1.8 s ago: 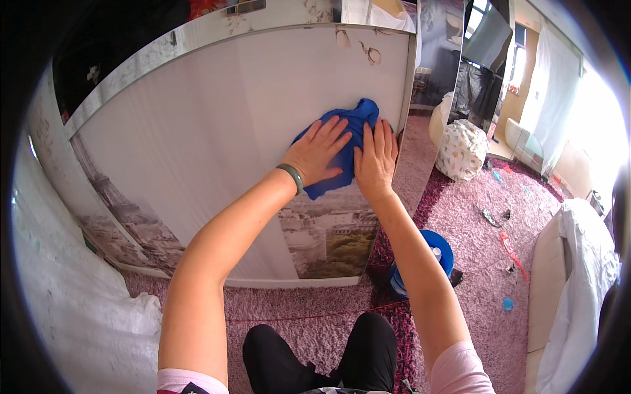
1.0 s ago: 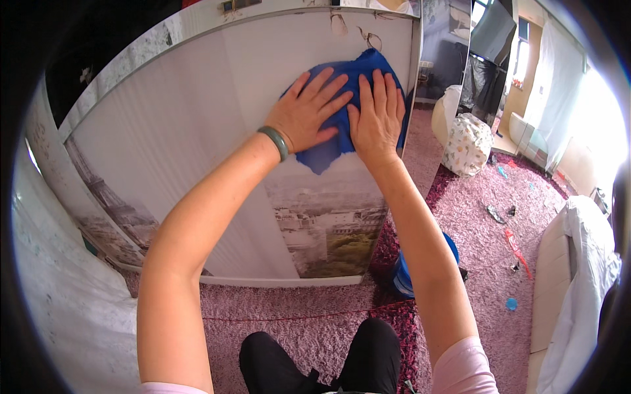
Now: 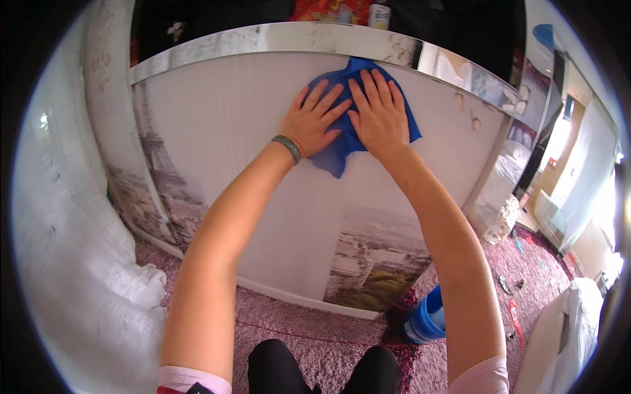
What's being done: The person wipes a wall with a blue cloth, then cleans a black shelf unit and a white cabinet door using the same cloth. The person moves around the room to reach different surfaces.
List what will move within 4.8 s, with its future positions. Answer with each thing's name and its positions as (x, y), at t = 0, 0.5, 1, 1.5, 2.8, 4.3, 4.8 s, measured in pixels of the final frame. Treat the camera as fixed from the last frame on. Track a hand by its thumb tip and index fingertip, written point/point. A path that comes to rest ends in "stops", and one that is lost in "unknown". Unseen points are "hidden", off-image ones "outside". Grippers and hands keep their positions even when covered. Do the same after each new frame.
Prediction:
blue cloth: (351, 113) (355, 109) (353, 109) (349, 109) (242, 93) (161, 129) (167, 148)
left hand: (334, 132)/(348, 103) (345, 129)/(346, 93) (343, 129)/(346, 94) (332, 127)/(334, 91) (236, 109)/(238, 82) (158, 148)/(153, 129) (168, 163)/(158, 145)
right hand: (352, 112)/(353, 83) (357, 110)/(351, 81) (357, 111)/(354, 83) (349, 109)/(346, 80) (244, 94)/(236, 70) (160, 140)/(152, 125) (167, 156)/(159, 142)

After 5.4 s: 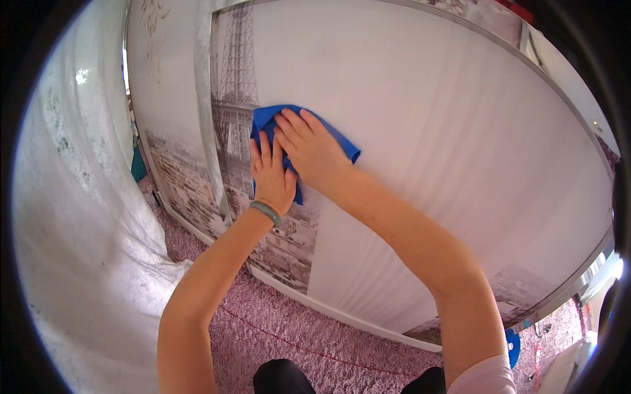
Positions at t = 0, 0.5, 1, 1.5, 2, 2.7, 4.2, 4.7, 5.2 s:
blue cloth: (294, 146) (347, 185) (429, 208) (526, 225) (549, 251) (483, 292) (359, 214) (297, 201) (260, 189)
left hand: (291, 167)/(275, 134) (350, 209)/(326, 171) (421, 225)/(419, 192) (518, 240)/(537, 220) (541, 263)/(562, 251) (475, 299)/(497, 298) (363, 225)/(354, 200) (311, 212)/(288, 190) (270, 197)/(251, 180)
right hand: (293, 155)/(279, 128) (349, 194)/(336, 166) (442, 225)/(441, 199) (529, 239)/(546, 222) (551, 259)/(568, 251) (488, 307)/(506, 299) (368, 220)/(359, 200) (280, 195)/(271, 173) (250, 181)/(241, 165)

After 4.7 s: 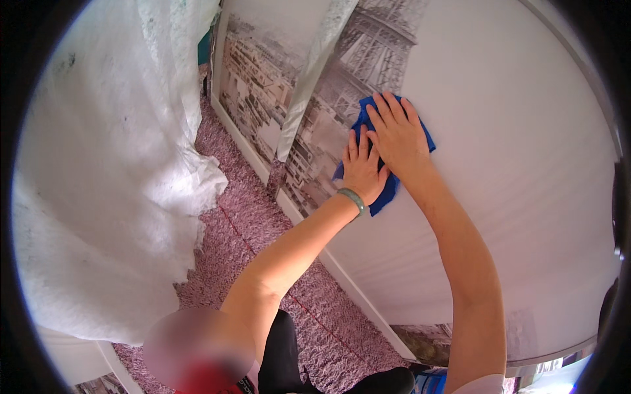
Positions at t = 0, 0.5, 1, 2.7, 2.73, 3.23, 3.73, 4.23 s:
blue cloth: (383, 148) (345, 117) (327, 139) (438, 222) (441, 226) (402, 287) (464, 299) (441, 325)
left hand: (386, 165)/(376, 133) (349, 130)/(338, 104) (331, 155)/(315, 138) (431, 236)/(427, 212) (439, 236)/(437, 211) (388, 297)/(395, 282) (453, 307)/(465, 299) (428, 326)/(438, 322)
right hand: (372, 132)/(374, 106) (341, 104)/(340, 83) (325, 130)/(320, 107) (447, 236)/(451, 217) (455, 236)/(460, 217) (409, 300)/(409, 287) (478, 323)/(484, 314) (454, 343)/(459, 343)

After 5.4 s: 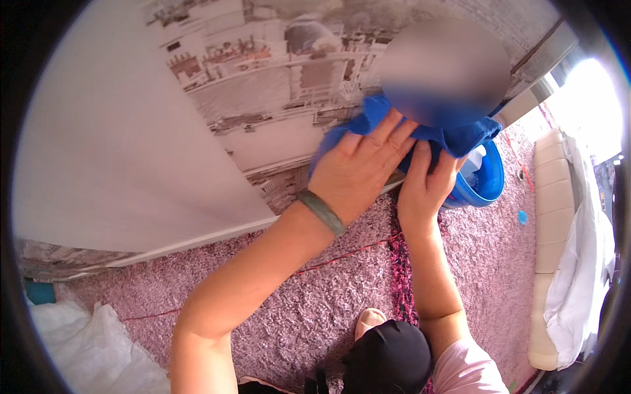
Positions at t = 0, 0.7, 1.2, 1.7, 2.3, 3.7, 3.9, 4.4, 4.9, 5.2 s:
blue cloth: (406, 128) (357, 200) (279, 147) (249, 178) (151, 185) (247, 217) (271, 218) (328, 191) (337, 176) (354, 160)
left hand: (388, 157)/(399, 136) (327, 217)/(343, 202) (275, 177)/(286, 147) (256, 210)/(239, 184) (177, 180)/(128, 167) (238, 241)/(234, 218) (251, 249)/(246, 223) (296, 234)/(300, 211) (334, 230)/(327, 199) (330, 216)/(320, 185)
right hand: (422, 145)/(435, 123) (357, 201)/(362, 193) (324, 170)/(333, 149) (307, 159)/(294, 163) (189, 162)/(179, 134) (273, 222)/(262, 205) (295, 223)/(282, 208) (354, 190)/(347, 170) (361, 178)/(357, 150) (396, 160)/(402, 125)

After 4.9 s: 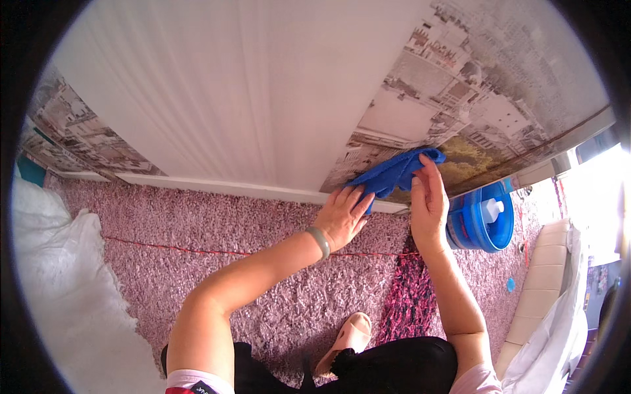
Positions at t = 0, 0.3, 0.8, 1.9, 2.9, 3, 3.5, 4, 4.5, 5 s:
blue cloth: (392, 174) (415, 165) (444, 159) (147, 91) (84, 94) (79, 96) (82, 111) (107, 128) (123, 144) (135, 157)
left hand: (364, 223)/(371, 192) (370, 208)/(375, 176) (406, 184)/(420, 153) (168, 95)/(143, 77) (115, 106)/(96, 108) (113, 107)/(97, 110) (105, 131)/(102, 129) (112, 158)/(125, 144) (123, 173)/(134, 165) (135, 183)/(140, 173)
right hand: (416, 181)/(421, 158) (449, 176)/(463, 152) (478, 175)/(501, 159) (173, 111)/(152, 83) (71, 101)/(58, 102) (66, 103)/(54, 104) (76, 119)/(64, 116) (99, 138)/(89, 131) (117, 154)/(108, 147) (132, 166)/(123, 160)

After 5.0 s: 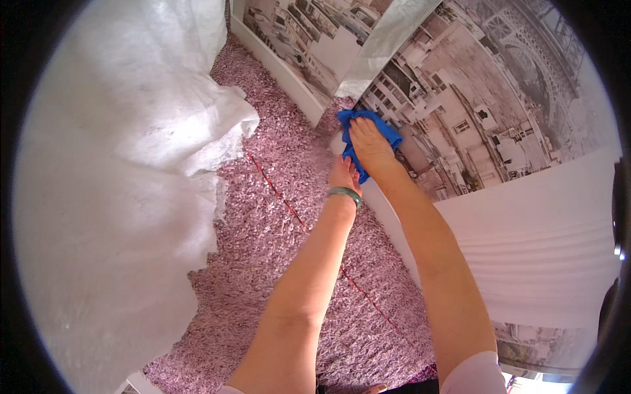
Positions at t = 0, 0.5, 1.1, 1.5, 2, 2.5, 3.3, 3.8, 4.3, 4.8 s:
blue cloth: (365, 140) (372, 169) (412, 134) (432, 169) (478, 168) (421, 195) (334, 148) (378, 193) (405, 259) (436, 316)
left hand: (338, 155)/(346, 151) (344, 154)/(355, 154) (397, 145)/(377, 135) (410, 176)/(396, 174) (443, 159)/(422, 134) (398, 188)/(393, 182) (322, 161)/(309, 155) (371, 191)/(363, 196) (394, 266)/(394, 266) (430, 313)/(426, 313)
right hand: (356, 143)/(351, 126) (367, 177)/(361, 160) (414, 133)/(406, 108) (440, 182)/(436, 157) (479, 172)/(482, 150) (420, 207)/(414, 186) (340, 163)/(331, 147) (383, 212)/(379, 196) (410, 285)/(408, 271) (432, 332)/(434, 322)

